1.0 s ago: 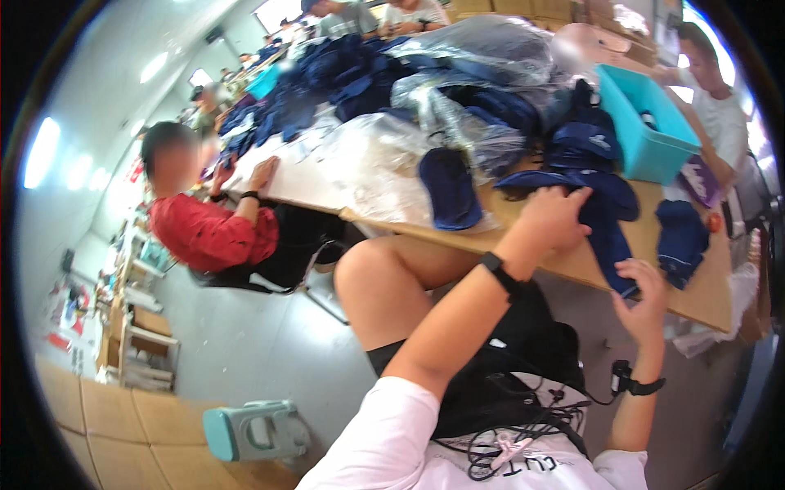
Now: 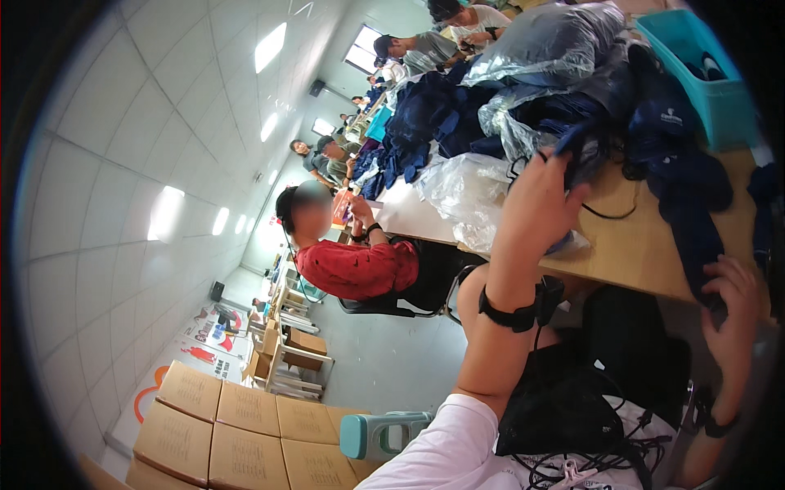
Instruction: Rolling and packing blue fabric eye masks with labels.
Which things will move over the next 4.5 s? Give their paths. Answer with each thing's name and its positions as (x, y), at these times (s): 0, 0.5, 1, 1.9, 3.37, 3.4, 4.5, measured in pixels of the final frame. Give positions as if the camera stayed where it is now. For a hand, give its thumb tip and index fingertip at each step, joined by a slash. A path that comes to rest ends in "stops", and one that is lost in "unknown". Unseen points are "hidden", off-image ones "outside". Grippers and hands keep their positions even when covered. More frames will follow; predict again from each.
navy sock with light-trimmed cuff: (689, 220) (662, 209) (669, 219) (639, 221) (587, 216) (591, 219) (635, 239)
plain navy eye mask: (584, 153) (515, 211) stops
navy eye mask with white logo: hidden hidden hidden (682, 205) (678, 168) stops
navy eye mask with white logo: (702, 178) (702, 178) (702, 178) (702, 178) (719, 172) (724, 177) (724, 177)
left hand: (585, 189)/(568, 157) (622, 136)/(620, 113) (662, 218)/(658, 188) (658, 280)/(657, 227) (595, 223)/(585, 191) (601, 226)/(591, 191) (643, 238)/(633, 212)
right hand: (716, 308)/(718, 294) (694, 305)/(695, 283) (708, 301)/(706, 291) (693, 260)/(689, 228) (687, 234)/(690, 205) (675, 247)/(674, 212) (656, 301)/(658, 278)

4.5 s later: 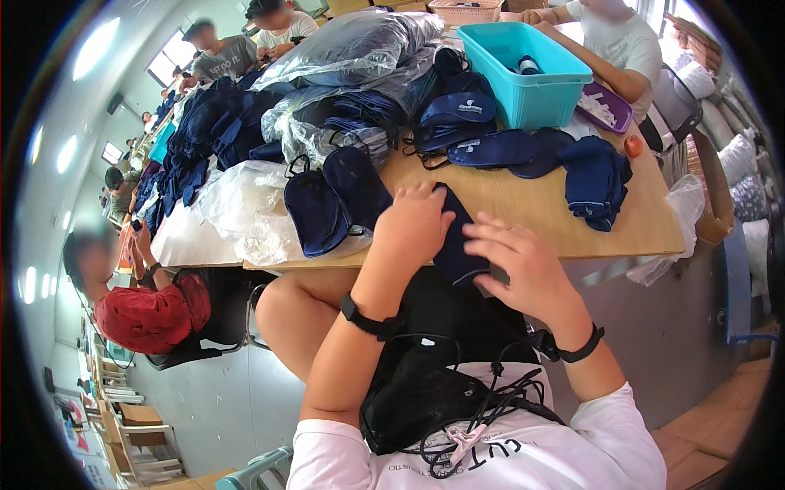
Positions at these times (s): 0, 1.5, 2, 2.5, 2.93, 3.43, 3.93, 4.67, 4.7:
navy sock with light-trimmed cuff: (446, 220) (355, 183) stops
navy sock with light-trimmed cuff: (596, 179) (590, 179) (575, 123) (423, 222) (452, 221) (454, 223) (457, 224) stops
left hand: (453, 219)/(439, 197) (452, 215)/(441, 180) (454, 216)/(442, 181) (379, 185)/(458, 194) (426, 179)/(423, 172) (419, 180)/(415, 164) (416, 184)/(422, 179) (453, 209)/(434, 172) (454, 209)/(434, 172)
right hand: (483, 271)/(480, 250) (582, 211)/(582, 178) (596, 98)/(598, 94) (461, 278)/(454, 270) (509, 263)/(506, 262) (502, 266)/(501, 257) (503, 270)/(501, 265) (499, 274)/(488, 262) (499, 273)/(488, 262)

